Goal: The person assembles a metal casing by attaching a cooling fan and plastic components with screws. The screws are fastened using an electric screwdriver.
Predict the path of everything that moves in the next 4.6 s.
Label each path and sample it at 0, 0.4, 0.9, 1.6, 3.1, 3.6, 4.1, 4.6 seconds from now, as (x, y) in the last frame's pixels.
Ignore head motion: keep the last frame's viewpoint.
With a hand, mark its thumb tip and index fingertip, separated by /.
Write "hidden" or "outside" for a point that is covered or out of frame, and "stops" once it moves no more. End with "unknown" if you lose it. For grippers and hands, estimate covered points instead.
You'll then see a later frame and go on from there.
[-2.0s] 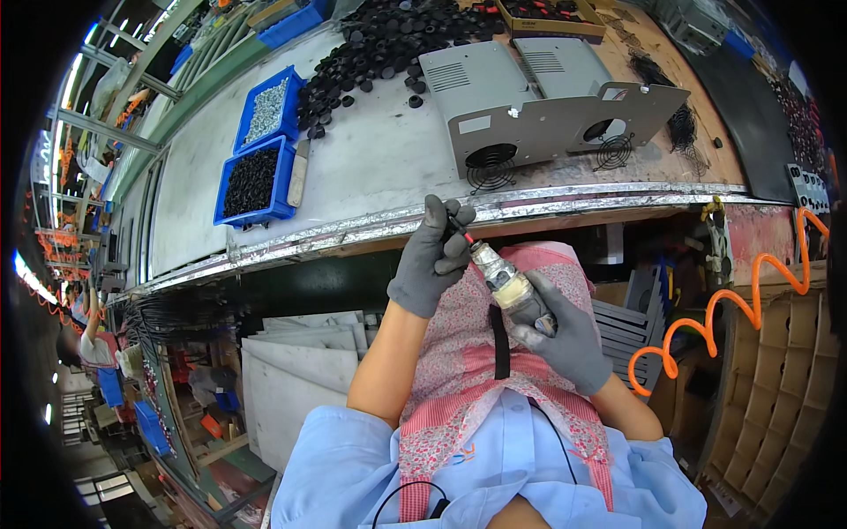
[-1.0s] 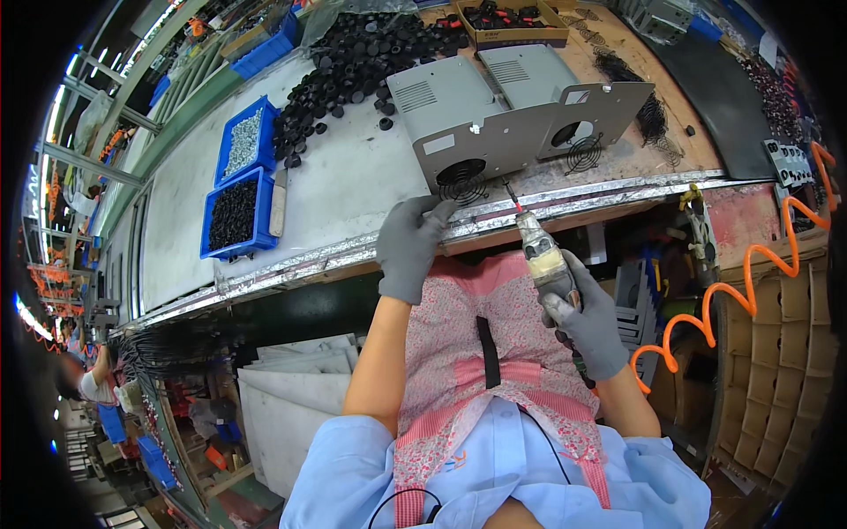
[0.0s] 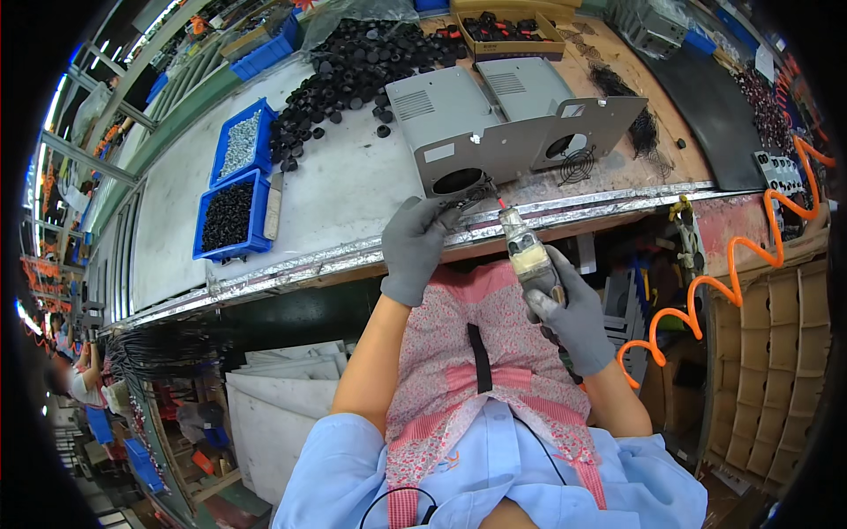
taped power screwdriver: (532, 264) (532, 251) (554, 253) (560, 265) (545, 256) (513, 297) (499, 302) (493, 304)
gray bent metal casing: (454, 135) (452, 134) (453, 147) (458, 158) (460, 141) (452, 143) stops
black wire fan grille: (464, 197) (489, 180) (492, 187) hidden (501, 178) (494, 182) stops
black cooling fan with red wire: (457, 180) (457, 180) (469, 172) (481, 191) (464, 187) stops
left hand: (451, 213)/(445, 204) (413, 133)/(416, 133) (477, 172)/(483, 171) (482, 183)/(488, 182) (445, 158)/(454, 152) (390, 208)/(408, 200) (405, 224)/(422, 206) (410, 218)/(430, 222)
right hand: (533, 297)/(542, 255) (533, 283)/(546, 239) (559, 286)/(570, 235) (556, 294)/(577, 248) (554, 251)/(542, 230) (521, 319)/(521, 272) (506, 323)/(506, 277) (502, 324)/(500, 280)

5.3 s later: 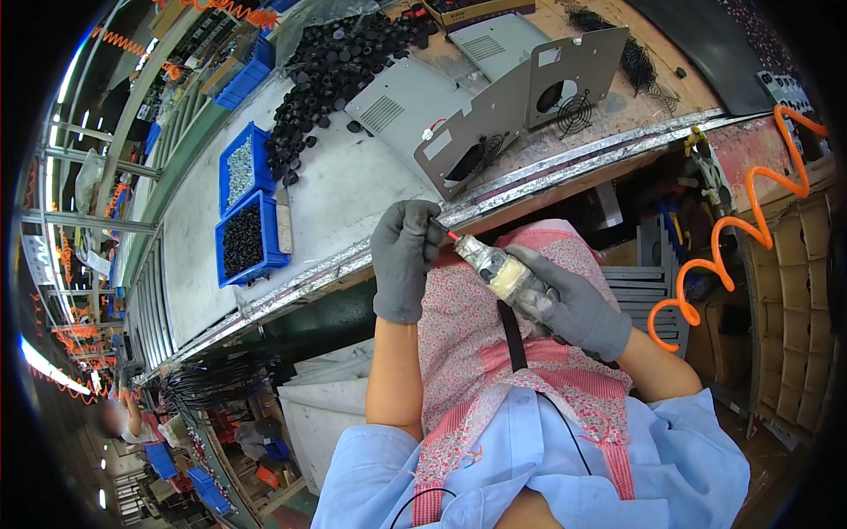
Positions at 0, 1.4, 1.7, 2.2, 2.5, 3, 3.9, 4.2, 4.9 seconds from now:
taped power screwdriver: (511, 280) (475, 216) (511, 255) (525, 253) (520, 261) (519, 261) (501, 288) (500, 286) (517, 274)
black wire fan grille: (487, 149) (468, 162) stops
left hand: (420, 204)/(434, 214) (457, 192)/(449, 165) (466, 193)/(455, 175) (460, 197)/(447, 178) (459, 197)/(446, 179) (455, 194)/(440, 173) (393, 213)/(427, 219) (397, 206)/(430, 218) (414, 202)/(437, 207)
right hand: (524, 299)/(513, 251) (503, 229)/(481, 191) (516, 294)/(512, 245) (528, 272)/(524, 247) (555, 235)/(519, 286) (542, 239)/(514, 278) (510, 302)/(502, 286) (509, 301)/(501, 287) (523, 285)/(514, 275)

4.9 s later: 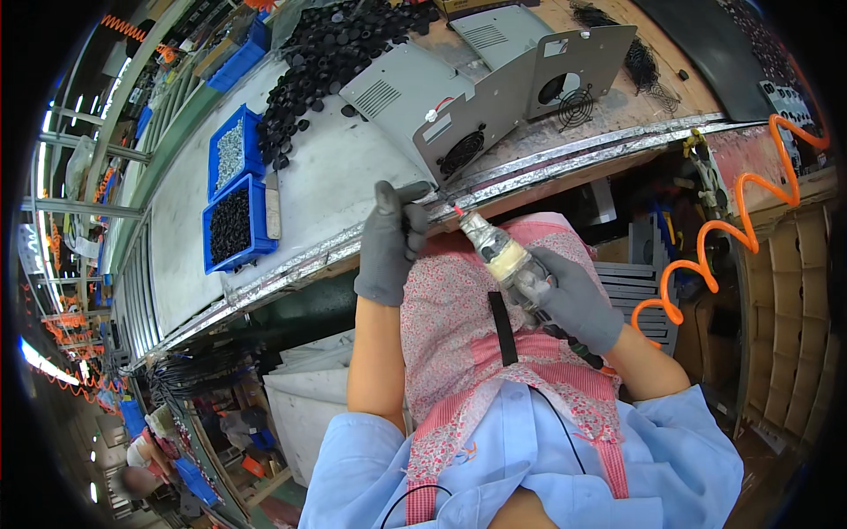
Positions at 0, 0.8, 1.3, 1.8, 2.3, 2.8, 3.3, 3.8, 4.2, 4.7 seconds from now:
taped power screwdriver: (512, 266) (508, 248) (503, 265) (494, 272) (498, 270) (513, 267) (546, 233) (542, 219) (550, 215) (551, 213)
left hand: (408, 188)/(431, 195) (413, 160)/(433, 174) (388, 203)/(406, 186) (396, 197)/(415, 186) (393, 188)/(419, 191) (426, 188)/(442, 185) (455, 175)/(439, 156) (464, 177)/(451, 162) stops
right hand: (518, 277)/(508, 267) (514, 247)/(507, 257) (510, 278)/(506, 263) (500, 288)/(497, 266) (505, 285)/(498, 264) (521, 275)/(507, 272) (549, 234)/(540, 227) (547, 213)/(536, 224) (560, 221)/(547, 213) (577, 190)/(547, 222)

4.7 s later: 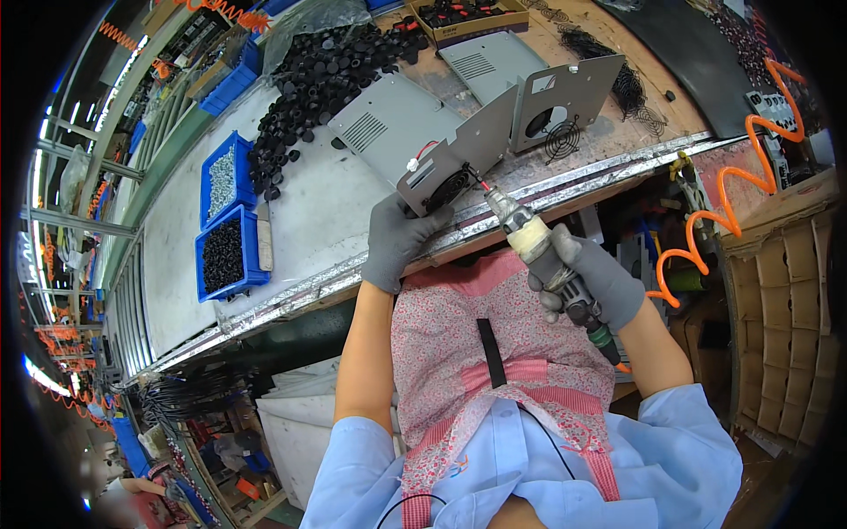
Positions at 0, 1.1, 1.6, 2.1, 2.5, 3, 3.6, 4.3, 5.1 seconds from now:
taped power screwdriver: (537, 249) (525, 289) (532, 292) (525, 297) (534, 292) (610, 218) (610, 225) (599, 230) (606, 199)
gray bent metal casing: (426, 144) (380, 134) stops
black wire fan grille: (449, 188) (369, 188) stops
black cooling fan with red wire: (446, 186) (366, 185) stops
left hand: (449, 212)/(437, 197) (395, 220)/(434, 206) (431, 218)/(455, 216) (427, 201)/(455, 215) (456, 205)/(471, 209) (465, 202)/(480, 203) (556, 157)/(537, 161) (552, 162)/(536, 162) (499, 127)/(503, 135)
right hand: (563, 226)/(534, 256) (533, 302)/(522, 280) (539, 309)/(529, 283) (531, 311)/(521, 291) (544, 298)/(528, 298) (615, 219)/(606, 215) (613, 231)/(603, 222) (607, 245)/(597, 225) (610, 202)/(600, 193)

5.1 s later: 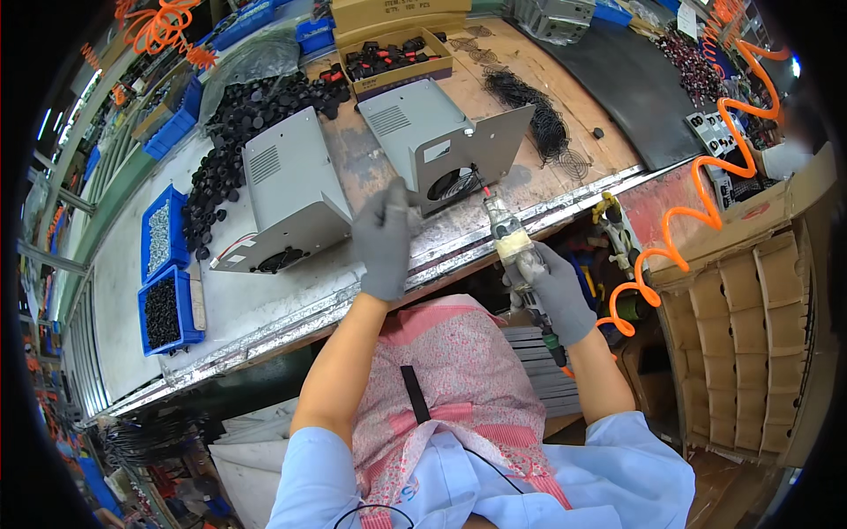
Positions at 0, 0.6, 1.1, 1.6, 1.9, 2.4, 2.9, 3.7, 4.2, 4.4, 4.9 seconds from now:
taped power screwdriver: (517, 253) (541, 291) (552, 297) (547, 290) (538, 287) (533, 286) (493, 345) (461, 353) (464, 345) (480, 309) (457, 267)
gray bent metal casing: (439, 143) (446, 171) (446, 181) (436, 173) stops
black wire fan grille: (459, 184) (473, 219) (473, 218) (473, 218) (473, 217) (470, 222) (472, 218) (472, 218) (472, 218) (472, 218) (464, 219)
black cooling fan with red wire: (442, 184) (451, 224) (470, 221) (460, 214) (457, 224) stops
left hand: (403, 191)/(410, 196) (452, 208)/(472, 193) (471, 209)/(479, 212) (465, 205)/(474, 207) (455, 209)/(461, 196) (441, 203)/(449, 192) (365, 246)/(379, 235) (370, 263)/(402, 260) (390, 263)/(411, 252) (368, 247)/(401, 237) (442, 245)/(449, 220)
right hand: (520, 256)/(512, 246) (563, 282)/(535, 259) (554, 307)/(559, 268) (559, 292)/(554, 264) (562, 277)/(532, 263) (551, 275)/(524, 265) (503, 361)/(494, 312) (467, 371)/(462, 322) (467, 370)/(466, 316) (488, 353)/(489, 297) (485, 282)/(470, 244)

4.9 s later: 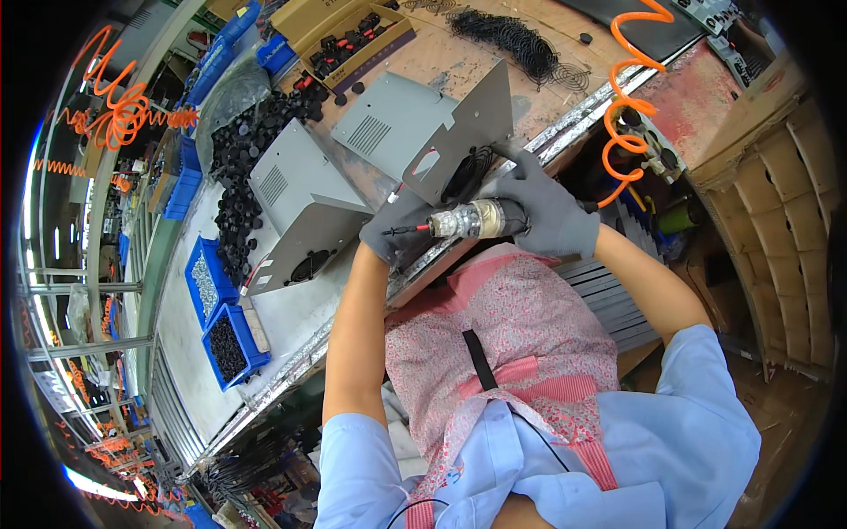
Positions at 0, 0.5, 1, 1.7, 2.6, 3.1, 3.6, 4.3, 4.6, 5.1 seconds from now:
taped power screwdriver: (482, 218) (482, 218) (476, 214) (474, 217) (508, 256) (510, 258) (507, 275) (498, 298) stops
black wire fan grille: (470, 169) (462, 174) (461, 171) (458, 172) (443, 180) stops
black cooling fan with red wire: (459, 176) (457, 175) (456, 172) (453, 172) (440, 180) stops
left hand: (460, 201)/(459, 175) (453, 214)/(440, 202) (450, 202)/(441, 190) (451, 216)/(444, 206) (448, 211)/(427, 183) (447, 209)/(426, 198) (446, 212)/(425, 184) (387, 255)/(405, 233) (400, 259)/(412, 240) (391, 254)/(411, 248)
right hand: (516, 225)/(487, 192) (510, 242)/(482, 191) (506, 228)/(476, 189) (508, 242)/(474, 193) (512, 284)/(512, 244) (514, 282)/(510, 242) (533, 237)/(498, 283) (505, 326)/(501, 285) (508, 327)/(502, 280) (501, 329)/(499, 288)

